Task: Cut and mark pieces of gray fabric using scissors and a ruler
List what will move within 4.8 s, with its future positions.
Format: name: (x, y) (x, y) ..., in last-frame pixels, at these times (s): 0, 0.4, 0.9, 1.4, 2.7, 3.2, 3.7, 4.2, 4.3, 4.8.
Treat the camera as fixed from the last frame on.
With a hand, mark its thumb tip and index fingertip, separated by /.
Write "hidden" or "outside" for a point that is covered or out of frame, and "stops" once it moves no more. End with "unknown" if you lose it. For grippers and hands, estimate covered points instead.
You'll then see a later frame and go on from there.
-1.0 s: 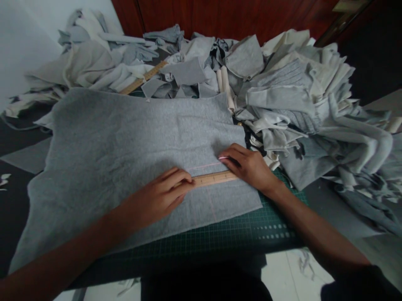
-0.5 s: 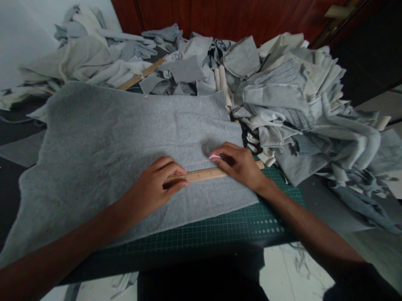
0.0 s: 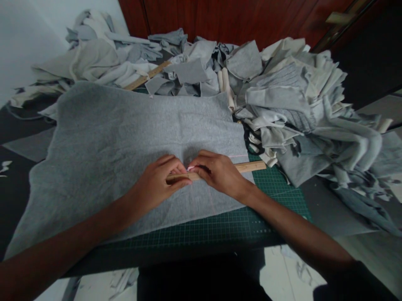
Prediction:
wooden ruler: (207, 174) (207, 173) (209, 173) (209, 173) (212, 182) (209, 183) (210, 182) (211, 189) stops
pink tailor's chalk: (190, 168) (193, 167) (235, 164) (253, 161) (190, 178) (224, 174) (253, 169) (239, 174) (224, 179) (216, 175)
left hand: (190, 178)/(183, 177) (189, 178)/(181, 183) (190, 179)/(190, 176) (190, 179)/(191, 178) (191, 189)/(181, 194) (193, 189)/(193, 187) (193, 189)/(190, 191) (192, 198)/(190, 204) (193, 200)/(192, 205) (191, 201)/(188, 206)
right hand: (192, 169)/(188, 171) (195, 169)/(192, 171) (235, 164)/(231, 166) (254, 162)/(249, 163) (190, 182)/(187, 181) (224, 174)/(220, 174) (255, 170)/(249, 170) (241, 176)/(235, 175) (226, 180)/(220, 180) (217, 177)/(212, 177)

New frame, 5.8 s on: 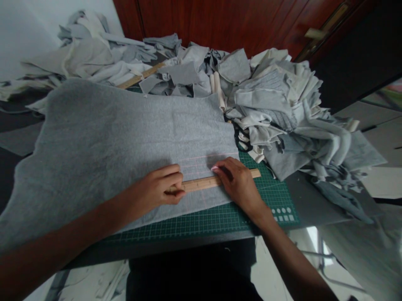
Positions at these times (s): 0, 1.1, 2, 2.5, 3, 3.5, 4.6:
wooden ruler: (201, 184) (200, 184) (202, 184) (206, 193) (204, 201) (204, 200) (205, 205)
pink tailor's chalk: (215, 168) (183, 180) (245, 172) (222, 179) (204, 182) (185, 196) (248, 185)
left hand: (183, 190)/(174, 195) (181, 188)/(170, 195) (182, 189)/(172, 196) (181, 200)/(172, 210) (177, 207)/(173, 219) (179, 206)/(172, 214) (180, 211)/(173, 222)
right hand: (216, 168)/(213, 171) (186, 182)/(184, 183) (248, 171)/(243, 172) (224, 181)/(218, 181) (203, 183)/(199, 186) (183, 198)/(184, 200) (247, 188)/(243, 187)

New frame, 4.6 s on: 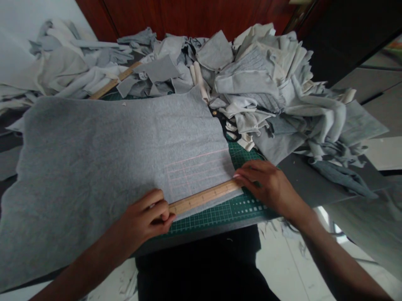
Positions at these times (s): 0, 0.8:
pink tailor's chalk: (237, 176) (172, 207)
right hand: (236, 179)/(233, 179) (173, 213)/(175, 210)

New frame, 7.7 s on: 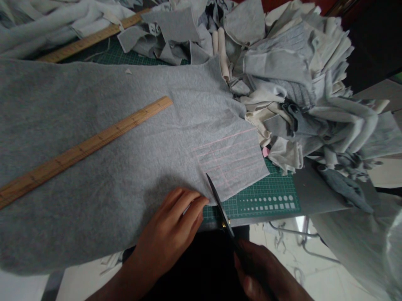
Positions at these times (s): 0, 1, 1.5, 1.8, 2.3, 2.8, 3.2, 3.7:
black tailor's scissors: (227, 226) (228, 227) (225, 218) (223, 213) (220, 205) (221, 205) (219, 204) (221, 207)
right hand: (241, 286)/(236, 274) (246, 289)/(235, 276) (241, 256)/(224, 255) unknown

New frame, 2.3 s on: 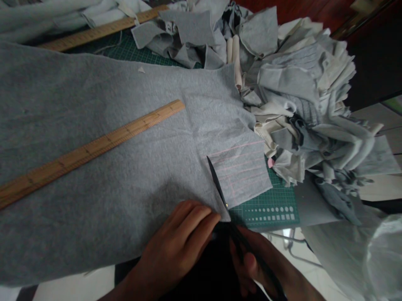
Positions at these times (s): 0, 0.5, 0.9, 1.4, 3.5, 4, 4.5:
large gray fabric sheet: (128, 161) (129, 162) (128, 162) (125, 163) (104, 140) (100, 138) (100, 137)
black tailor's scissors: (230, 216) (229, 215) (229, 214) (231, 218) (267, 203) (253, 200) (248, 196)
left hand: (210, 226)/(219, 218) (209, 227)/(219, 220) (209, 227)/(219, 220) (210, 229)/(219, 222) (205, 205)/(209, 206) (208, 208)/(211, 213) (208, 209)/(211, 215)
right hand: (244, 257)/(227, 258) (236, 259)/(230, 261) (239, 254)/(228, 257) (235, 244)/(231, 250) (302, 228)/(288, 228) (293, 224)/(276, 222) (296, 222)/(275, 217)

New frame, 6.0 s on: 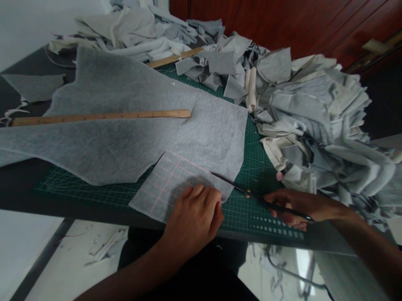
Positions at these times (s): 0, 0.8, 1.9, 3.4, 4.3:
large gray fabric sheet: (148, 130) (144, 132) (142, 135) (143, 135) (137, 140)
black tailor's scissors: hidden (242, 192) (246, 193) (246, 188) (235, 185)
left hand: (217, 203)/(217, 208) (221, 210)/(223, 214) (225, 215)/(227, 218) (227, 212)/(228, 216) (230, 225)/(229, 226)

